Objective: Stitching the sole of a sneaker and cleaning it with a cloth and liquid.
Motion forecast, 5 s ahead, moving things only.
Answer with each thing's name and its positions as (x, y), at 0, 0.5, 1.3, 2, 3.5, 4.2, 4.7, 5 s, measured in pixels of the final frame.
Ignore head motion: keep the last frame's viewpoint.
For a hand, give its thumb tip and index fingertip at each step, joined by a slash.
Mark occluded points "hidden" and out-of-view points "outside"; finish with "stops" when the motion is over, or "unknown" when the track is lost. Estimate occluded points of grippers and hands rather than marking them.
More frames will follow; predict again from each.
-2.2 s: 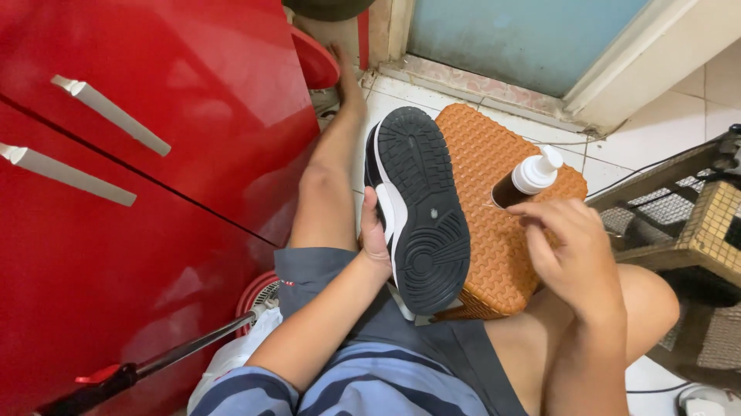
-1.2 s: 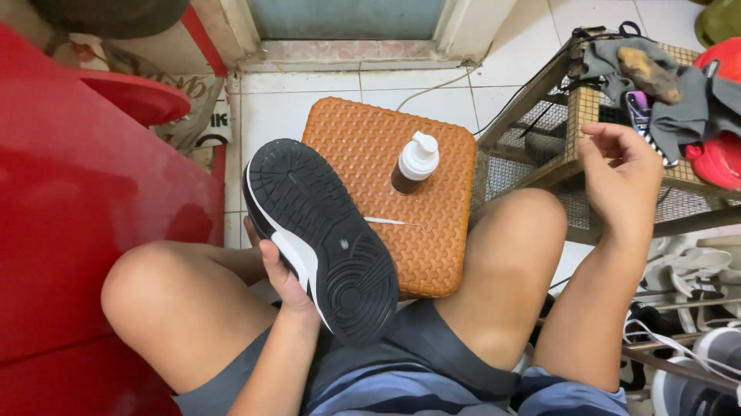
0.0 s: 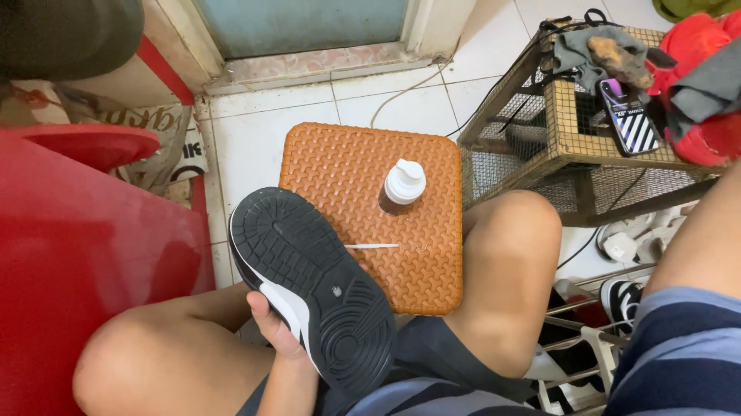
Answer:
black and white sneaker: (310, 289) (313, 248) (219, 265) (257, 288) (288, 291) stops
grey cloth: hidden hidden outside outside (308, 310) (328, 311) (326, 302) (324, 307)
left hand: (258, 284)/(297, 238) (241, 251)/(291, 210) (136, 293)/(186, 236) (188, 312)/(237, 258) (233, 305)/(273, 257) (228, 302)/(271, 260) (227, 302)/(273, 260) (223, 302)/(267, 258)

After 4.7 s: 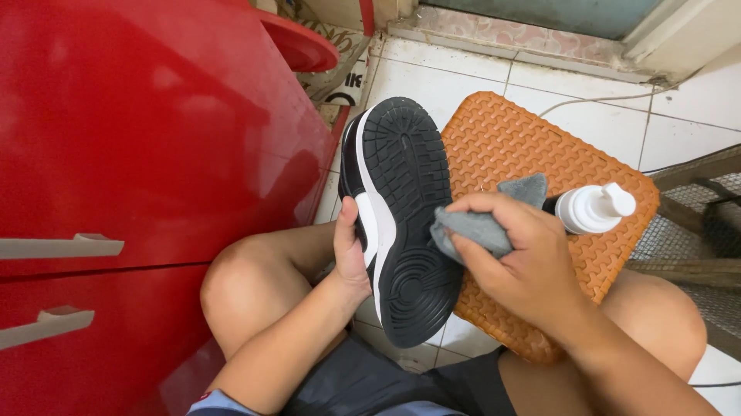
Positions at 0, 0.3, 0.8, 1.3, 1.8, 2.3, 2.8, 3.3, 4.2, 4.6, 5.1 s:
grey cloth: (484, 226) (475, 232) (480, 212) (486, 195) (473, 202) stops
thin metal hook tool: hidden hidden hidden hidden hidden hidden (508, 302) (461, 237) (448, 228) (447, 235) (450, 251)
left hand: (348, 203)/(398, 189) (346, 201)/(394, 184) (347, 200)/(392, 181) (337, 200)/(388, 182) (344, 201)/(398, 184) (338, 203)/(419, 177) (333, 199)/(390, 180) stops
right hand: (460, 240)/(450, 212) (440, 249)/(436, 220) (458, 214)/(454, 186) (505, 221)/(492, 200) (535, 262)/(540, 268) (509, 265)/(530, 271) (528, 335)/(515, 320) (470, 251)/(456, 231) (462, 238)/(445, 220) (466, 244)/(451, 232) (416, 283)/(404, 229)

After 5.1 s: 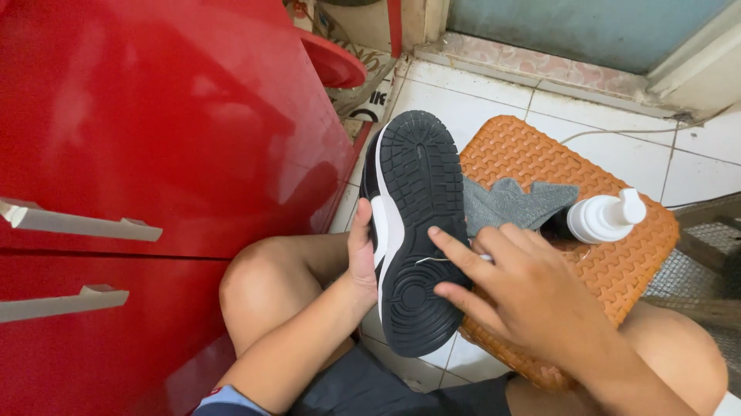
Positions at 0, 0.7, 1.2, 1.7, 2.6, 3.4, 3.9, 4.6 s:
thin metal hook tool: (477, 259) (473, 292) (508, 221) (527, 237) (466, 243) (463, 246) (464, 252) (465, 253)
left hand: (363, 203)/(414, 195) (366, 204)/(416, 197) (363, 204)/(420, 192) (371, 208)/(419, 197) (360, 203)/(433, 182) (361, 204)/(428, 187) (362, 204)/(423, 189) (363, 204)/(418, 192)
right hand: (442, 289)/(433, 235) (442, 299)/(475, 295) (515, 233)/(515, 213) (540, 246)/(541, 232) (488, 260)/(469, 238) (485, 264)/(465, 242) (487, 266)/(469, 249) (489, 268)/(471, 247)

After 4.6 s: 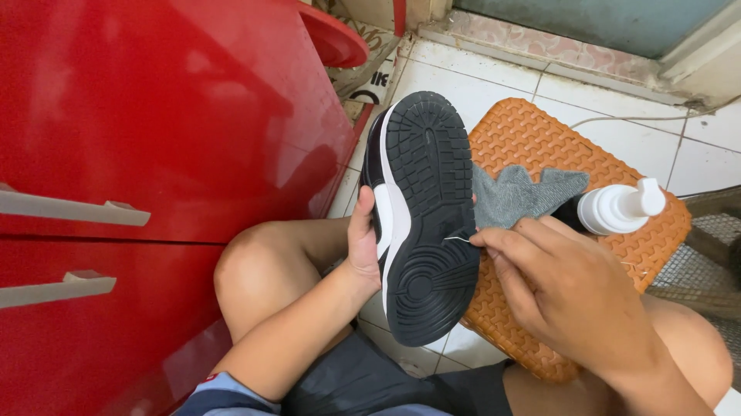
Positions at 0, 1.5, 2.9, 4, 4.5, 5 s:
thin metal hook tool: (475, 243) (513, 241) (500, 245) (495, 222) (495, 223) (491, 213)
right hand: (499, 258)/(482, 236) (505, 263)/(478, 239) (526, 251)/(514, 239) (524, 237)/(506, 221) (520, 238)/(507, 224) (522, 233)/(501, 211)

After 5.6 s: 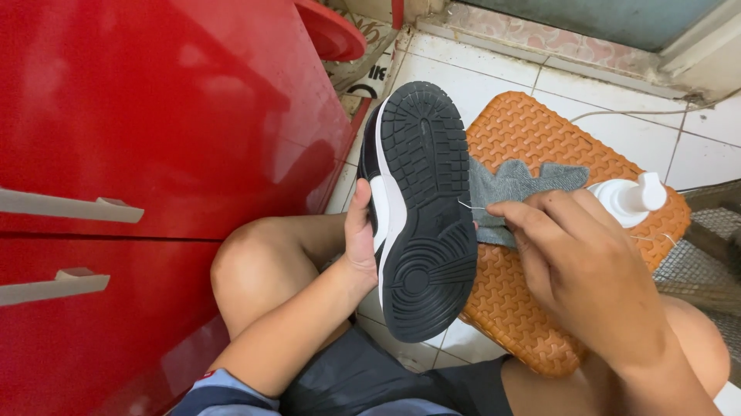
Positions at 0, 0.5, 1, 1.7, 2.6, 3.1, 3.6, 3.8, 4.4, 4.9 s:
black and white sneaker: (417, 210) (417, 209) (418, 210) (418, 209) (420, 212) (424, 214) (423, 213) (423, 213) (425, 219) (429, 222)
thin metal hook tool: (487, 209) (488, 208) (488, 208) (490, 209) (489, 199) (481, 192) (483, 190) (482, 192) (485, 193) (486, 215)
left hand: (364, 185)/(415, 178) (364, 185)/(412, 177) (364, 186)/(414, 178) (365, 186)/(415, 180) (367, 189)/(415, 182) (371, 195)/(419, 185) (371, 194)/(417, 184) (372, 195)/(418, 185) (375, 197)/(409, 174) (381, 202)/(418, 177)
right hand: (519, 231)/(495, 210) (517, 232)/(495, 210) (519, 235)/(496, 207) (523, 236)/(498, 208) (515, 226)/(499, 197) (511, 224)/(489, 187) (519, 225)/(490, 187) (516, 226)/(489, 190) (517, 228)/(491, 192) (484, 226)/(477, 186)

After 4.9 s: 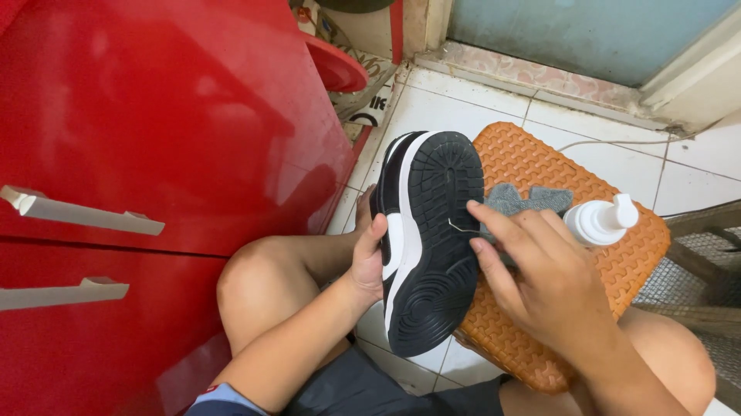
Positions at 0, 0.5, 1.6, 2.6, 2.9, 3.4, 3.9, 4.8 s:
thin metal hook tool: (480, 232) (475, 234) (494, 256) (522, 240) (521, 253) stops
left hand: (382, 219)/(417, 196) (381, 218)/(415, 197) (386, 229)/(412, 197) (377, 216)/(407, 191) (376, 215)/(401, 188) (377, 215)/(413, 196) stops
right hand: (479, 243)/(472, 206) (470, 248)/(463, 208) (480, 253)/(481, 244) (504, 245)/(487, 258) (488, 251)/(481, 236) (490, 249)/(488, 228) stops

